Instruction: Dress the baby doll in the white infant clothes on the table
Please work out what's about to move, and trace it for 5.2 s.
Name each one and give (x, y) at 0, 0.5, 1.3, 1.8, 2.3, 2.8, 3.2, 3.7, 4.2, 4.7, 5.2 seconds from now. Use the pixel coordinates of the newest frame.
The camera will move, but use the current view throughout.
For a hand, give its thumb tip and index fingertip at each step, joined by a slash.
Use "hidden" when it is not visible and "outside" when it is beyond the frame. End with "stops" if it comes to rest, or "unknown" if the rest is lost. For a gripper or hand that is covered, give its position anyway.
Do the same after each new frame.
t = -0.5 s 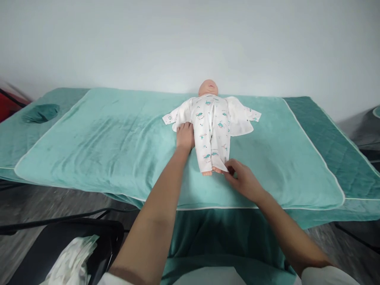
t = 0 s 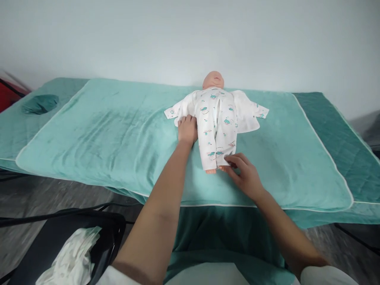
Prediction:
left hand: (195, 124)/(198, 123) (195, 124)/(198, 123) (194, 123)/(196, 123) (197, 126)/(200, 124) (203, 133)/(205, 128) (202, 135)/(206, 128) (201, 132)/(203, 131) (197, 142)/(201, 136) (190, 133)/(194, 131) (180, 129)/(181, 123) (180, 122)/(175, 123)
right hand: (225, 166)/(224, 161) (225, 168)/(225, 167) (210, 170)/(210, 173) (240, 133)/(233, 128) (224, 136)/(222, 132) (223, 138)/(221, 134) (222, 139)/(220, 132) (226, 139)/(221, 140) (246, 126)/(244, 125) (246, 109)/(250, 108) (231, 98)/(230, 98)

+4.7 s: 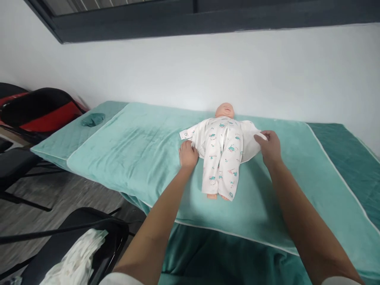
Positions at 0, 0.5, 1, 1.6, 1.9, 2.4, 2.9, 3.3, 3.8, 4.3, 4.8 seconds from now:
white printed baby shirt: (224, 131) (223, 131) (221, 132) (223, 138) (224, 142) stops
left hand: (192, 148)/(193, 143) (192, 143)/(188, 143) (192, 133)/(190, 141) (217, 116)/(220, 119) (223, 116)/(226, 116) (222, 115)/(224, 117) (223, 115)/(225, 115) (221, 119)/(225, 115) (221, 119)/(224, 119) (218, 121)/(225, 118) (218, 121)/(225, 118)
right hand: (253, 137)/(258, 136) (238, 127)/(237, 127) (231, 124)/(229, 120) (232, 123)/(230, 120) (231, 122)/(228, 121) (228, 117)/(224, 116) (225, 118)/(225, 118) (225, 121)/(224, 119) (230, 121)/(226, 121) stops

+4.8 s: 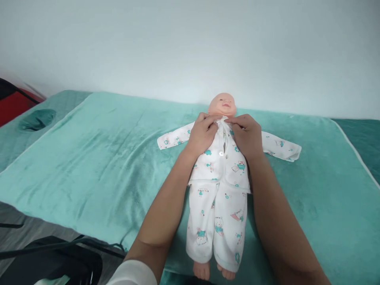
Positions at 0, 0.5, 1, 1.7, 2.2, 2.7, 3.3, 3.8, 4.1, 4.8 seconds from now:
left hand: (215, 124)/(224, 120) (212, 131)/(222, 130) (220, 137)/(221, 136) (222, 133)/(221, 134) (223, 134)/(221, 136) (223, 135)/(224, 139) (219, 141)/(222, 140) (221, 140)/(224, 138) (221, 139)/(225, 136) (218, 141)/(217, 136)
right hand: (236, 125)/(225, 122) (233, 137)/(228, 130) (223, 139)/(230, 144) (230, 134)/(231, 138) (224, 139)/(225, 136) (221, 144)/(225, 136) (221, 146)/(224, 137) (229, 139)/(231, 138) (229, 141)/(230, 137) (226, 140)/(227, 137)

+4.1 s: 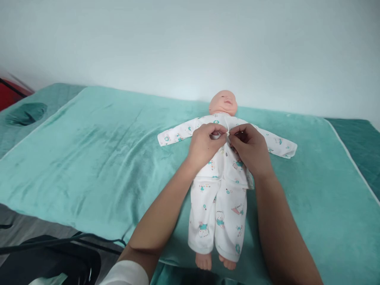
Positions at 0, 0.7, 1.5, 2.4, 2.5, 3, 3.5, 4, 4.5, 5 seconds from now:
left hand: (222, 137)/(227, 133) (220, 138)/(219, 133) (222, 148)/(226, 150) (231, 155)/(226, 156) (230, 154)/(227, 155) (227, 152)/(225, 152) (228, 154)/(224, 153) (228, 156)/(225, 154) (223, 158)/(225, 156) (222, 157)/(224, 149)
right hand: (230, 138)/(231, 134) (228, 137)/(229, 134) (222, 162)/(232, 162) (231, 152)/(233, 156) (231, 152)/(232, 156) (229, 151)/(230, 158) (230, 148)/(228, 159) (233, 146)/(232, 153) (232, 147)/(231, 153) (229, 148)/(228, 150)

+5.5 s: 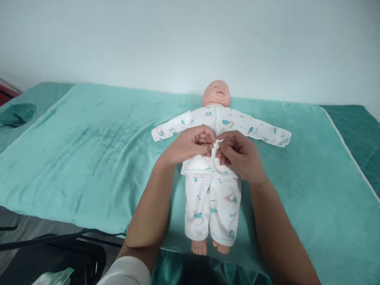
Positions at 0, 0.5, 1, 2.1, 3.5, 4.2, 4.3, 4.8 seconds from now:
white printed baby shirt: (215, 140) (215, 139) (215, 139) (215, 140) (217, 133) (215, 131) (216, 131) (218, 154)
left hand: (213, 150)/(214, 144) (213, 151)/(214, 145) (217, 144)/(213, 146) (219, 121)/(222, 109) (152, 138)/(155, 128) (151, 152)/(152, 141) (151, 158)/(153, 146) (171, 191)/(176, 183)
right hand: (219, 143)/(217, 141) (218, 145)/(218, 142) (221, 143)/(219, 142) (221, 122)/(218, 109) (279, 143)/(278, 135) (279, 147)/(277, 137) (278, 149)/(279, 137) (239, 229)/(238, 216)

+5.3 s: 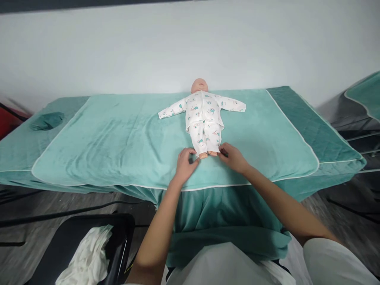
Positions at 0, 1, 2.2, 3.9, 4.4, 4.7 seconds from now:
crumpled white cloth bundle: (88, 256) (88, 256) (88, 256) (88, 267) (86, 234) (143, 149)
left hand: (197, 159)/(196, 154) (197, 158)/(197, 158) (184, 142)/(183, 141) (104, 239)/(89, 238) (77, 232)/(67, 234) (136, 154)/(120, 150)
right hand: (218, 154)/(220, 155) (211, 155)/(208, 151) (214, 155)/(212, 158) (227, 119)/(229, 114) (228, 124)/(231, 120) (200, 148)/(203, 119)

